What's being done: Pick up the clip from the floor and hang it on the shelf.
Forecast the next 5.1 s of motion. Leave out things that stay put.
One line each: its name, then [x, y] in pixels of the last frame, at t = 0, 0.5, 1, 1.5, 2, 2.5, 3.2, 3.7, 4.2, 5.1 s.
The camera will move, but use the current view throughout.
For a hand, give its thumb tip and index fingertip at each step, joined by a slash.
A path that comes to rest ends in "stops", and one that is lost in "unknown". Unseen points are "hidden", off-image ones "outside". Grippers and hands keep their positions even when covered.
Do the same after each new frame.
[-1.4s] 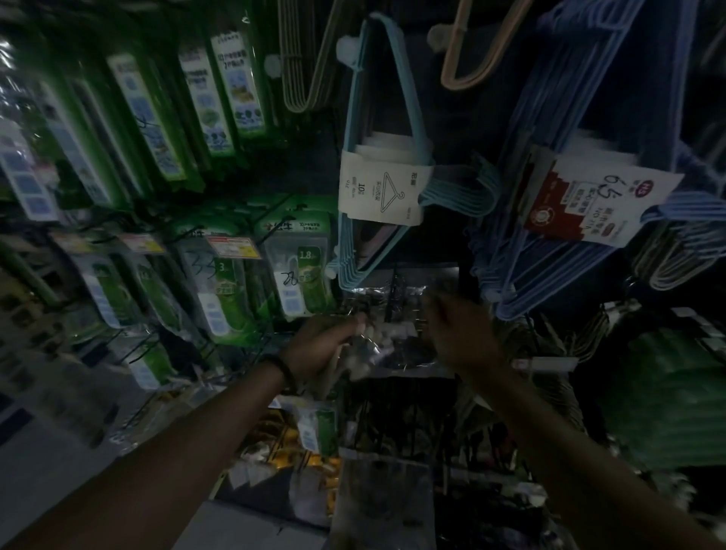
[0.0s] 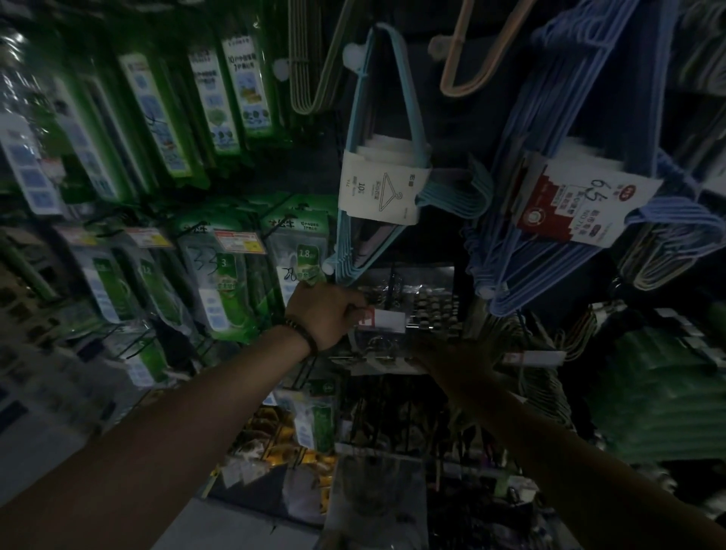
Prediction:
metal clip hanger pack with white label: hidden hidden hidden hidden outside outside outside outside outside [375, 391]
left hand: [369, 304]/[366, 307] [368, 302]/[366, 305] [370, 316]/[365, 319] [341, 422]/[340, 434] outside outside outside outside outside [360, 343]/[354, 359]

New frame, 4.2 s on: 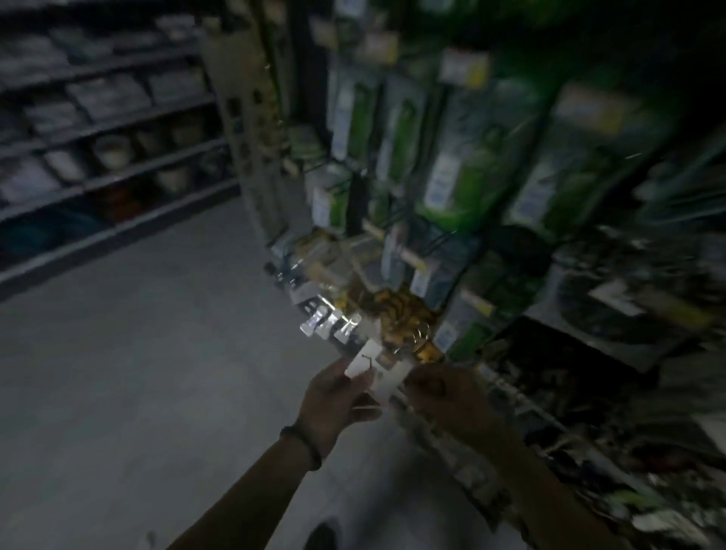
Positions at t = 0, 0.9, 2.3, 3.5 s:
metal clip hanger pack with white label: [378, 370] [662, 367] [680, 336] [717, 295]
left hand: [371, 379]/[374, 366] [673, 305]/[652, 319] [651, 299]/[722, 287] [636, 322]/[633, 320]
right hand: [408, 389]/[407, 393] [689, 385]/[674, 382] [712, 362]/[699, 350] [693, 380]/[713, 360]

